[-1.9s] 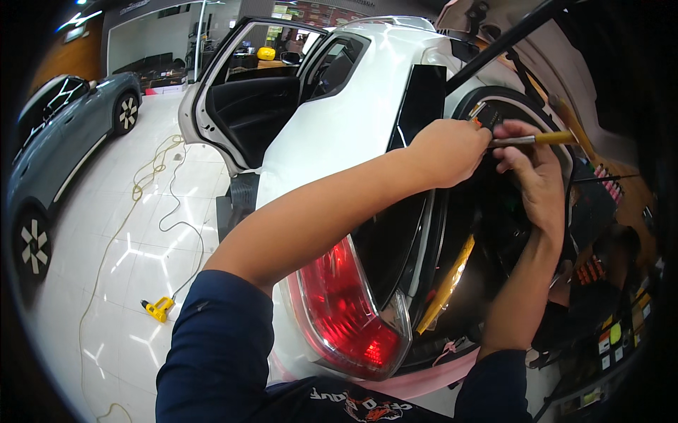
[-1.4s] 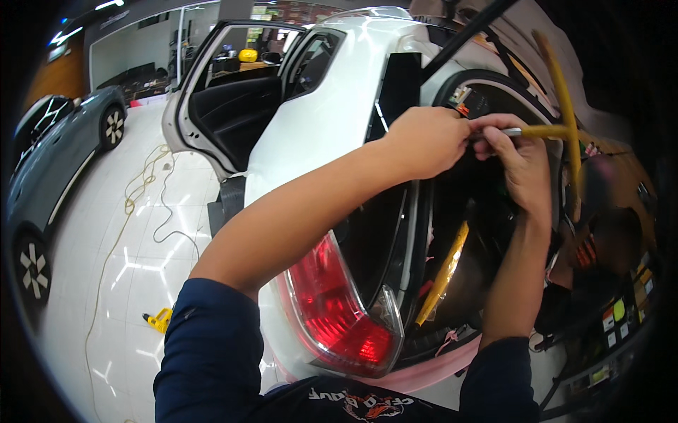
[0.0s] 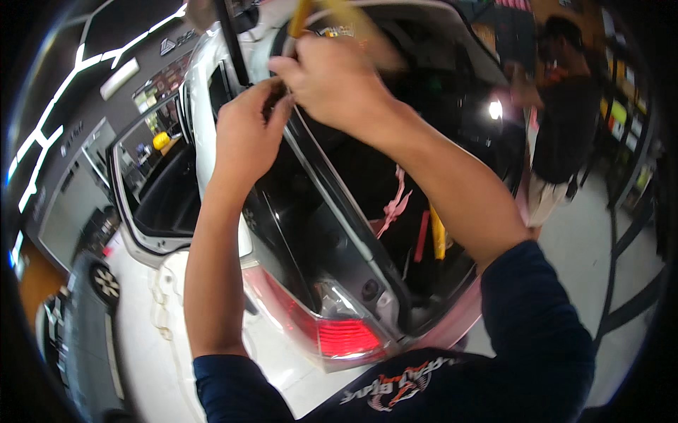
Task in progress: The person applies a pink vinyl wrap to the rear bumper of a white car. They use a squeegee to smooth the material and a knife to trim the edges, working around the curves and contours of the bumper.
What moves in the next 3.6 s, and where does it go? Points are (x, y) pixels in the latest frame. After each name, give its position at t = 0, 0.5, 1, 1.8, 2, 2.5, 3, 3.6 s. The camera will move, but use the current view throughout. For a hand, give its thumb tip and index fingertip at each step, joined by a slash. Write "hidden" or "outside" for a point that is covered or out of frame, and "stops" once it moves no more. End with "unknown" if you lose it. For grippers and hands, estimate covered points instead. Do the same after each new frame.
yellow T-handle socket wrench: (301, 16) (249, 16) (258, 19) (326, 22) (328, 23) (321, 14) (328, 19) (312, 26)
left hand: (288, 98)/(285, 88) (283, 104)/(269, 103) (277, 103)/(267, 99) (306, 98)/(301, 94) (300, 103)/(297, 95) (298, 102)/(295, 88) (303, 108)/(305, 97) (295, 107)/(291, 96)
right hand: (272, 66)/(287, 69) (264, 85)/(284, 81) (266, 69)/(286, 72) outside outside/(305, 3) outside outside outside

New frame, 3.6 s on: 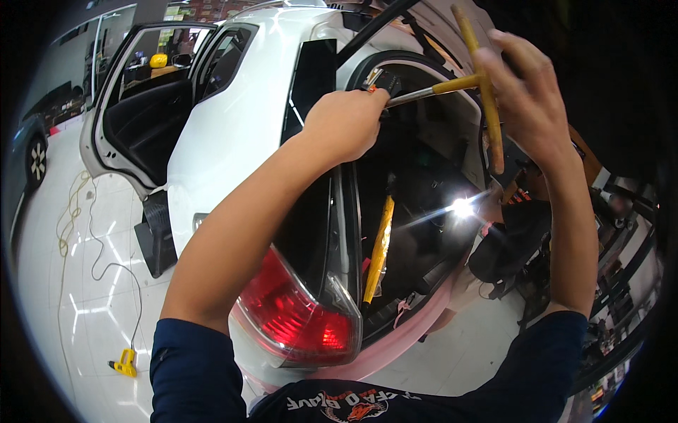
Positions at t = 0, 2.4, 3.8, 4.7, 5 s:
yellow T-handle socket wrench: (449, 87) (390, 50) (418, 79) (415, 77) (472, 185)
left hand: (373, 118)/(373, 108) (343, 110)/(336, 105) (349, 116)/(338, 105) (345, 119)/(343, 106) (346, 107)/(344, 89)
right hand: (485, 82)/(489, 52) (476, 65)/(471, 53) (463, 67)/(470, 50) (458, 71)/(457, 69) (511, 69)/(516, 74)

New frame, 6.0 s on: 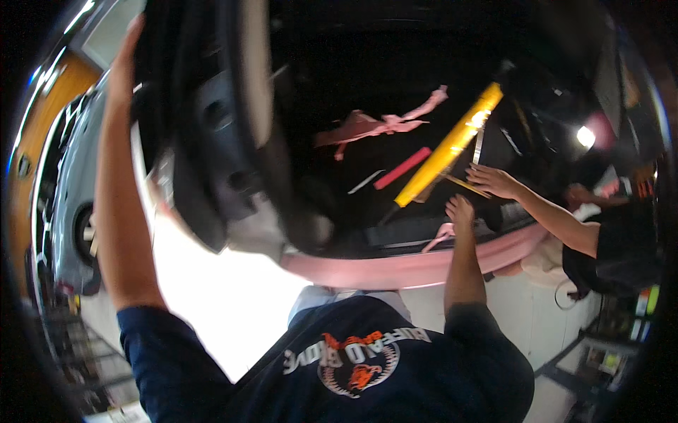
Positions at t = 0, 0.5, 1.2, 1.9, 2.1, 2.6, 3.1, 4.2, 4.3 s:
left hand: (130, 38)/(142, 28) (169, 112)/(180, 81) (201, 335)/(200, 338) (205, 234)/(210, 230) (206, 210)/(212, 206) (211, 178)/(218, 178) (226, 163)/(232, 163) (256, 266)/(265, 261) (259, 269)/(268, 265)
right hand: (458, 195)/(454, 192) (386, 276)/(385, 271) (294, 327)/(298, 325) (234, 293)/(241, 291) (241, 287)/(247, 287) (242, 215)/(249, 217) (207, 253)/(210, 258) (273, 320)/(278, 320) (277, 323)/(282, 322)

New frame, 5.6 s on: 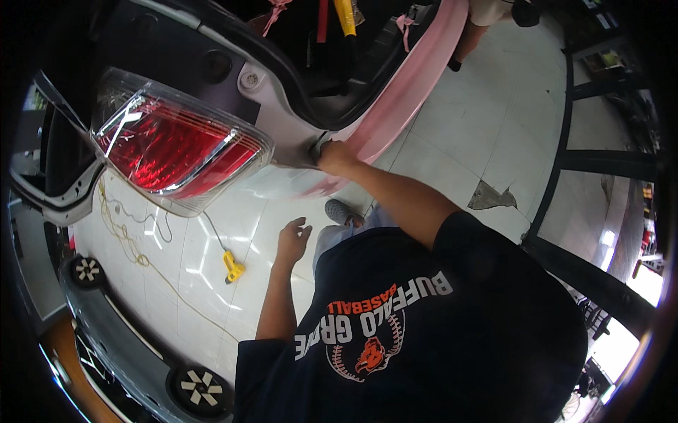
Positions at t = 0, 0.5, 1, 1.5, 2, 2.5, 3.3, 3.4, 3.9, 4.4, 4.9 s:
left hand: (311, 228)/(304, 220) (327, 215)/(323, 206) (325, 174)/(320, 175) (318, 171)/(311, 178) (318, 167)/(306, 168) (316, 169)/(310, 176) (379, 154)/(370, 152) (375, 155)/(368, 152) (368, 140)/(360, 133) (360, 148)/(350, 145) (394, 112)/(383, 106)
right hand: (323, 159)/(328, 158) (334, 161)/(337, 159) (403, 144)/(403, 143) (462, 135)/(461, 134) (483, 145)/(484, 146) (479, 118)/(477, 118) (476, 103)/(476, 104) (474, 101)/(473, 101) (498, 126)/(498, 125) (467, 78)/(465, 76) (433, 50)/(425, 44)

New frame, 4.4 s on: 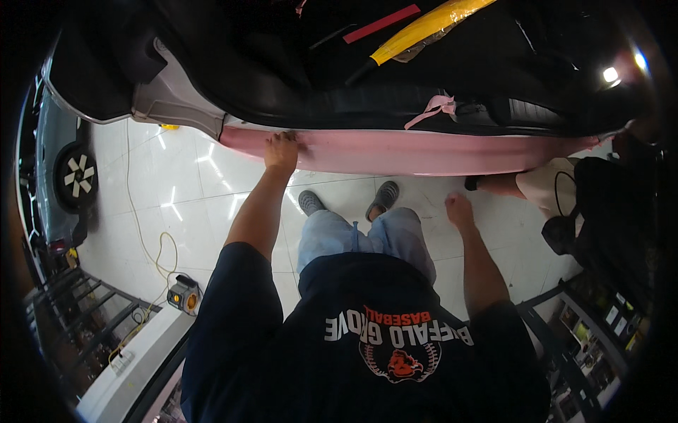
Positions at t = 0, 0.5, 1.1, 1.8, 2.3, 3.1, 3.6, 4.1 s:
left hand: (289, 146)/(288, 136) (345, 151)/(344, 138) (346, 152)/(343, 141) (254, 209)/(250, 203) (232, 222)/(230, 217) (253, 205)/(252, 198) (272, 227)/(268, 222) (266, 213)/(266, 207)
right hand: (445, 200)/(447, 197) (447, 150)/(449, 138) (442, 163)/(445, 150) (358, 162)/(358, 156) (305, 190)/(308, 187) (384, 204)/(386, 205) (403, 211)/(406, 213) (328, 46)/(330, 39)

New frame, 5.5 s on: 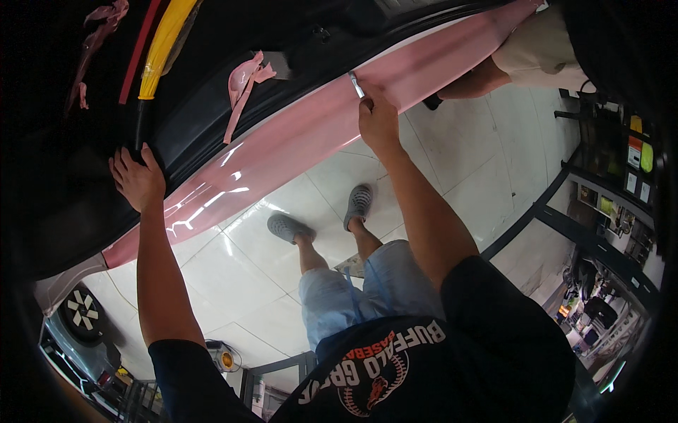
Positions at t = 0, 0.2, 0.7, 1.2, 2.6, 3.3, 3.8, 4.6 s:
slim silver utility knife: (358, 88) (360, 86) (359, 88) (367, 75) (326, 93) (324, 97) (316, 114) (312, 103)
right hand: (365, 103)/(361, 85) (366, 99)/(361, 83) (367, 102)/(361, 85) (384, 84)/(366, 72) (349, 100)/(330, 88) (340, 102)/(324, 94) (332, 120)/(323, 110) (322, 107)/(316, 99)

